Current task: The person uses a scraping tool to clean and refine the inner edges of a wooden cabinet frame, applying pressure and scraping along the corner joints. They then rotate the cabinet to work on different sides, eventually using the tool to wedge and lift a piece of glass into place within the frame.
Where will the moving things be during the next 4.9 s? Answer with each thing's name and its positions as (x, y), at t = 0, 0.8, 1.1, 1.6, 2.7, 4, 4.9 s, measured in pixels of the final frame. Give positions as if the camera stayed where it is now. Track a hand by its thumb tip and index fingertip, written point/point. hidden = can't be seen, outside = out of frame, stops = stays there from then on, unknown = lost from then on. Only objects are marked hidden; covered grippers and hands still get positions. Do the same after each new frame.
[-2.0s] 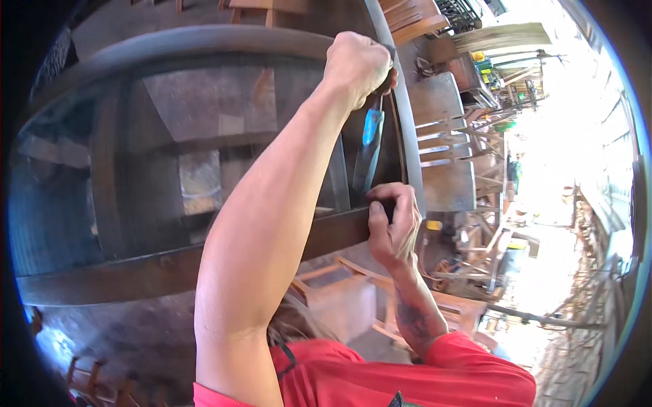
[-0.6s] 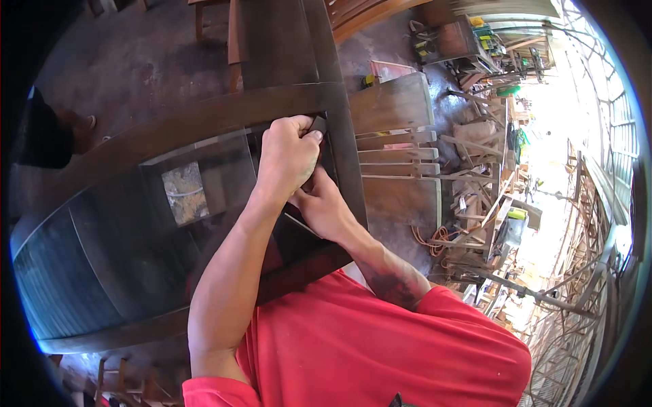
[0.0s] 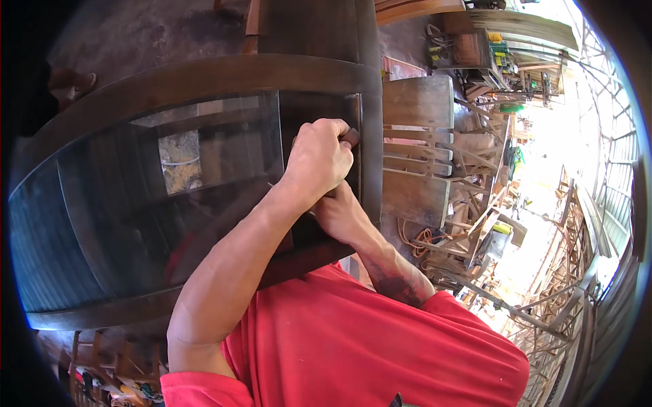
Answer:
blue-handled chisel: (324, 163) (302, 191) (280, 192) (321, 158) (326, 156) (326, 192) (321, 153)
left hand: (344, 144)/(349, 137) (340, 165)/(347, 161) (338, 154)/(349, 146) (345, 138)/(349, 131) (344, 129)/(346, 128) (344, 177)/(350, 173) (348, 115)/(347, 113)
right hand: (300, 194)/(294, 183) (306, 202)/(298, 185) (301, 193)/(290, 180) (306, 173)/(297, 176) (311, 165)/(301, 160) (310, 183)/(299, 182) (315, 153)/(303, 147)

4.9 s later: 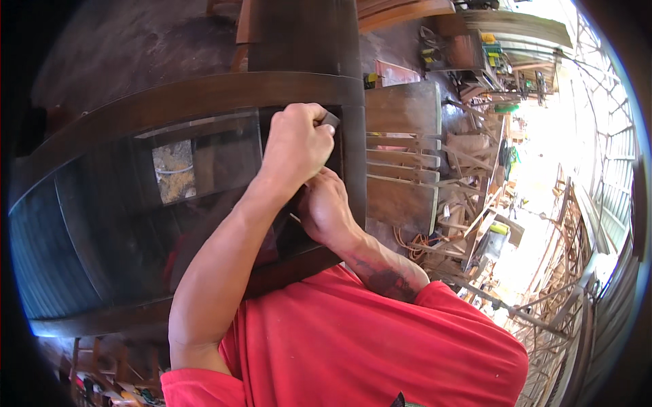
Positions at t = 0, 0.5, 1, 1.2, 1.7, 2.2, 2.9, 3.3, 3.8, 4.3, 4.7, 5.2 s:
blue-handled chisel: (305, 165) (298, 193) (372, 213) (390, 186) (378, 156) (369, 159) (363, 174) (361, 198) (359, 222) (360, 241) (360, 251) (357, 247)
left hand: (330, 127)/(330, 124) (348, 122)/(350, 118) (345, 150)/(353, 157) (376, 177)/(356, 162) (348, 144)/(359, 141) (358, 136)/(369, 135) (363, 158)/(369, 159) (363, 178)/(366, 185) (360, 201)/(365, 208) (362, 221)/(364, 227) (362, 230)/(365, 238) (361, 229)/(364, 236)
right hand: (299, 165)/(287, 160) (305, 155)/(292, 155) (376, 266)/(397, 216) (409, 232)/(415, 197) (391, 211)/(384, 170) (382, 211)/(374, 171) (369, 238)/(362, 199) (363, 259)/(357, 222) (357, 277)/(356, 249) (356, 295)/(354, 268) (352, 302)/(357, 273) (347, 299)/(353, 269)

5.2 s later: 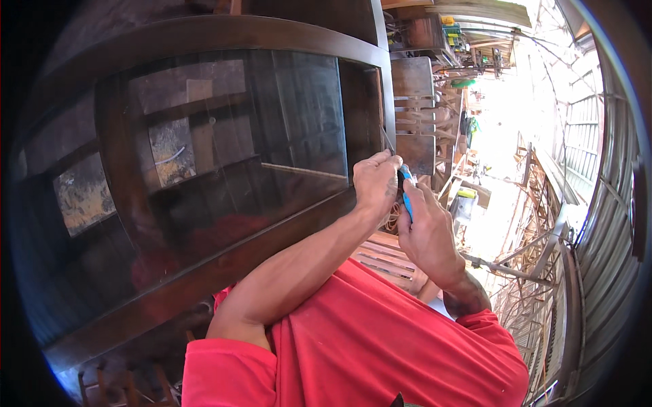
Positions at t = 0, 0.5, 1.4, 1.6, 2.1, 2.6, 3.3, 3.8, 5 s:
blue-handled chisel: (403, 170) (404, 185) (406, 189) (425, 185) (504, 151) (503, 125) (400, 103) (386, 116) (379, 124)
left hand: (399, 159)/(403, 164) (398, 173)/(402, 180) (400, 177)/(405, 186) (410, 166)/(415, 175) (390, 133)/(382, 119) (380, 148)/(367, 140) (391, 137)/(376, 115) (382, 149)/(375, 147) (381, 159)/(375, 155)
right hand: (405, 212)/(408, 182) (409, 225)/(409, 199) (412, 226)/(410, 202) (435, 225)/(436, 196) (514, 190)/(520, 173) (521, 158)/(516, 143) (433, 70)/(401, 49) (402, 93)/(380, 77) (382, 100)/(367, 94)

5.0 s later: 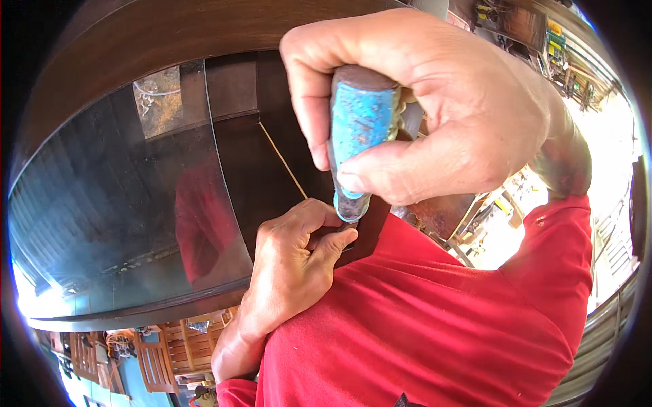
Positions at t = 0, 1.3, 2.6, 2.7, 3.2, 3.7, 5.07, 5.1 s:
blue-handled chisel: (352, 193) (331, 176) (317, 175) (321, 173) (303, 169) (300, 164) (313, 168) (312, 166)
left hand: (350, 232)/(344, 221) (354, 225)/(350, 206) (341, 209)/(331, 208) (353, 202)/(341, 201) (346, 186)/(337, 191) (349, 187)/(342, 188) (345, 199)/(333, 186) (345, 200)/(334, 186)
right hand: (337, 184)/(306, 153) (320, 206)/(292, 156) (255, 195)/(194, 65) (233, 253)/(160, 39) (227, 222)/(161, 17) (267, 148)/(181, 30) (277, 150)/(266, 27) (277, 150)/(266, 31)

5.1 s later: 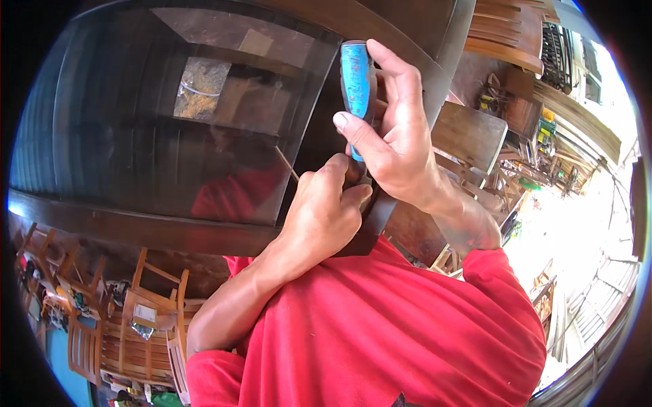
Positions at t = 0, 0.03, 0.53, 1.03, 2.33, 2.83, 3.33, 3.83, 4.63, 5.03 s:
blue-handled chisel: (358, 142) (357, 142) (356, 126) (349, 140) (386, 168) (340, 122) (342, 116) (343, 128) (349, 132) (344, 133)
left hand: (366, 184)/(358, 174) (366, 185)/(358, 174) (360, 189)/(356, 174) (332, 190)/(328, 179) (394, 238)/(384, 228) (365, 171)/(351, 170) (368, 172)/(354, 173) (360, 185)/(350, 183) (358, 193)/(349, 190) (363, 192)/(350, 191)
right hand: (345, 116)/(374, 45) (344, 117)/(373, 47) (342, 124)/(373, 59) (340, 122)/(391, 70) (377, 128)/(389, 90) (324, 107)/(339, 99) (313, 95)/(330, 97) (310, 89)/(326, 77) (321, 96)/(331, 79) (302, 92)/(309, 89)

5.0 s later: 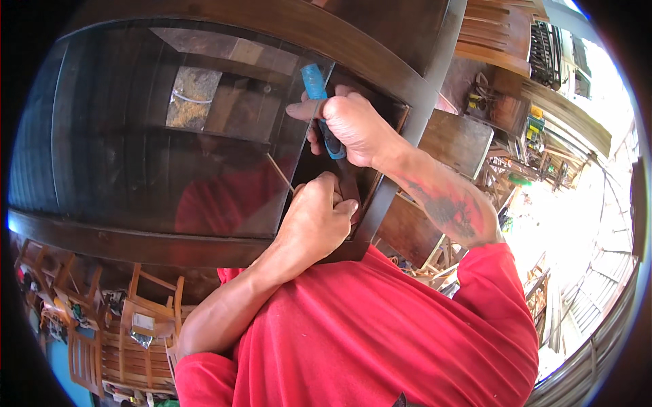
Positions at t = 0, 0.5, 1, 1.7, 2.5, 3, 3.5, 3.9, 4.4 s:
blue-handled chisel: (335, 149) (338, 152) (336, 152) (331, 155) (334, 159) (334, 158) (342, 164) (338, 163) (345, 163)
glass pane: (151, 127) (143, 138) (148, 135) (149, 140) (143, 143) (147, 140) (143, 145) (143, 144) (135, 147)
left hand: (355, 203)/(343, 203) (355, 204)/(339, 203) (354, 201)/(345, 202) (354, 205)/(344, 204) (353, 210)/(345, 207) stops
right hand: (295, 110)/(301, 105) (302, 113)/(309, 102) (297, 116)/(304, 111) (297, 119)/(305, 107) (305, 124)/(310, 110) (298, 120)/(308, 107) (312, 124)/(322, 113) (307, 125)/(314, 110) (316, 124)/(325, 110)

